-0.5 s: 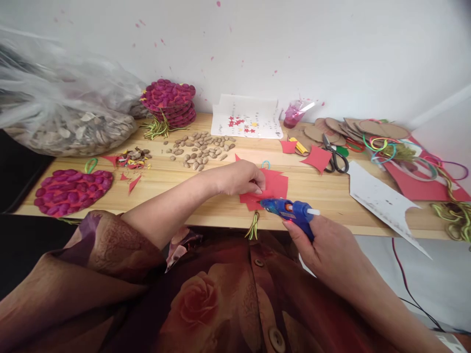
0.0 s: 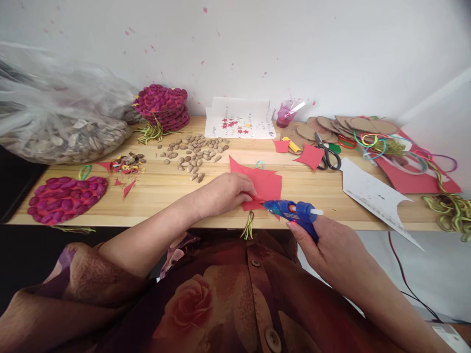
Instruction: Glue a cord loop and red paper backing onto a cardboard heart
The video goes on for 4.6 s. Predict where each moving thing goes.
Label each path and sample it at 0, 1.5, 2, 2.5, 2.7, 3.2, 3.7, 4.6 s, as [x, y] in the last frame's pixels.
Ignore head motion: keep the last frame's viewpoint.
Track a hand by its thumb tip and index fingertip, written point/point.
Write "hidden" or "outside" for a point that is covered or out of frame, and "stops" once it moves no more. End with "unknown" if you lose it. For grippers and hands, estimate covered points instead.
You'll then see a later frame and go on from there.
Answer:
blue hot glue gun: [296, 212] [329, 192] [306, 158] [305, 160] [307, 160] [394, 167] [308, 183] [307, 186]
red paper-backed heart with cord loop and tassel: [256, 185] [256, 187] [259, 189] [261, 192] stops
left hand: [250, 197]/[256, 201] [240, 223]/[261, 208] [235, 214]/[257, 208] [255, 178]/[261, 180] [258, 175]/[272, 172] [259, 177]/[266, 182] [254, 181]/[263, 184] [259, 179]/[266, 184]
right hand: [293, 223]/[300, 229] [333, 197]/[317, 212] [296, 159]/[292, 164] [298, 166]/[293, 169] [300, 167]/[290, 169] [373, 171]/[362, 177] [304, 191]/[310, 204] [305, 195]/[317, 209]

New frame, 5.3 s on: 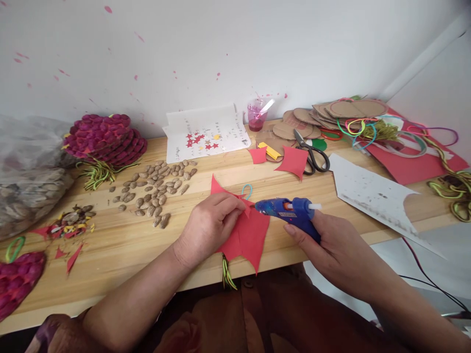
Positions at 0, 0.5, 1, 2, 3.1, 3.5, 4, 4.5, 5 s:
blue hot glue gun: [290, 211] [288, 209] [327, 200] [320, 198] [305, 200] [295, 199] [278, 206] [265, 211] [269, 212]
red paper-backed heart with cord loop and tassel: [241, 229] [242, 230] [242, 227] [242, 225] [221, 233] stops
left hand: [237, 209]/[244, 213] [238, 209]/[245, 213] [231, 220]/[246, 209] [237, 229]/[258, 204] [229, 204]/[234, 200] [228, 208]/[232, 208] [222, 225]/[228, 229] [221, 230]/[229, 234] [221, 238]/[230, 235]
right hand: [288, 225]/[305, 236] [285, 222]/[298, 232] [323, 210]/[323, 226] [319, 208]/[314, 221] [302, 208]/[295, 220] [292, 210]/[292, 224] [277, 221]/[289, 235] [264, 224]/[285, 236] [269, 226]/[289, 236]

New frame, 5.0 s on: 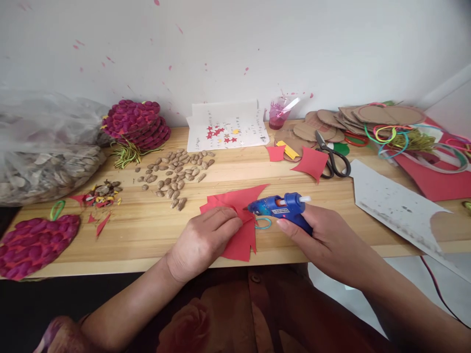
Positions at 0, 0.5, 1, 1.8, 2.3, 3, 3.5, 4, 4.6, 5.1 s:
blue hot glue gun: [283, 208] [265, 201] [281, 210] [288, 205] [288, 204] [300, 194] [320, 194] [326, 194] stops
left hand: [232, 226]/[242, 225] [232, 227]/[243, 224] [233, 224]/[242, 224] [240, 214]/[246, 212] [237, 217]/[248, 210] [237, 218]/[249, 207] [237, 215]/[249, 205] [225, 225]/[246, 209] [233, 232]/[255, 208] [226, 231]/[255, 200]
right hand: [282, 220]/[301, 234] [266, 213]/[284, 225] [279, 220]/[296, 232] [286, 216]/[301, 228] [287, 216]/[303, 228] [295, 206]/[303, 221] [318, 199]/[308, 218] [323, 198]/[313, 214] [322, 201]/[310, 216] [323, 202]/[312, 216]

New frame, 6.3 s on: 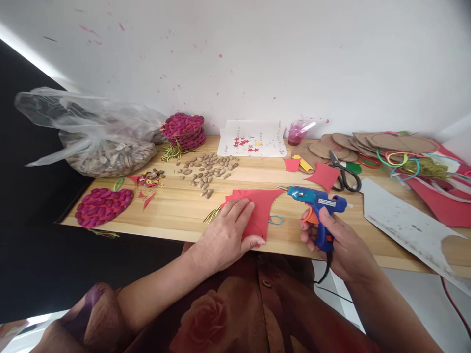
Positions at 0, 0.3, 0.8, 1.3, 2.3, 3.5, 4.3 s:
blue hot glue gun: [321, 203] [317, 205] [310, 202] [283, 192] [290, 193] stops
left hand: [266, 244]/[255, 207] [252, 229]/[253, 212] [247, 218]/[251, 199] [250, 218]/[250, 199] [252, 225]/[257, 211] [259, 231]/[252, 195] [267, 227]/[257, 191]
right hand: [319, 208]/[309, 219] [314, 211]/[305, 223] [307, 207]/[300, 221] [285, 194]/[272, 201] [288, 198]/[276, 202] stops

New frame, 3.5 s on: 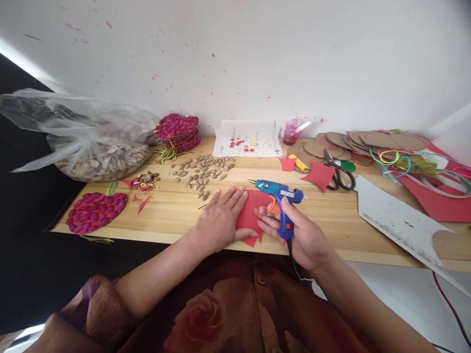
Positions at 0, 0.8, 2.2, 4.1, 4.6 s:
blue hot glue gun: [283, 195] [284, 192] [323, 191] [426, 220] [416, 218]
left hand: [255, 231]/[248, 195] [263, 227]/[253, 191] [226, 207]/[229, 192] unknown
right hand: [280, 198]/[269, 202] [280, 198]/[272, 200] [323, 196]/[308, 199] [440, 241]/[445, 238] [420, 231]/[427, 237]

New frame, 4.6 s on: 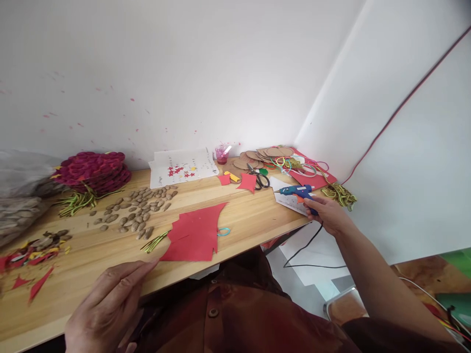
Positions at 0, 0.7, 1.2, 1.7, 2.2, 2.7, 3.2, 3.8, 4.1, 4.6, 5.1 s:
blue hot glue gun: [300, 193] [298, 195] [289, 194] [297, 197] stops
small red paper offcut: [248, 182] [248, 182] [248, 182] [245, 180] [247, 179] [234, 164] [214, 165] stops
left hand: [144, 286]/[159, 262] [146, 273]/[156, 257] [146, 274]/[159, 255] [122, 279]/[142, 261] [171, 203]/[182, 197] [173, 207]/[183, 203] [174, 200]/[175, 190] [172, 199]/[172, 184] [168, 193]/[169, 182] [170, 194]/[174, 182] [165, 191]/[169, 180]
right hand: [300, 200]/[305, 202] [302, 202]/[305, 206] [285, 199]/[287, 196] [249, 189]/[250, 186] [252, 180]/[253, 180] [242, 169]/[240, 167] [192, 198]/[189, 197] [181, 194]/[177, 198] [185, 180]/[183, 183] [186, 186]/[180, 187] [191, 184]/[186, 186]

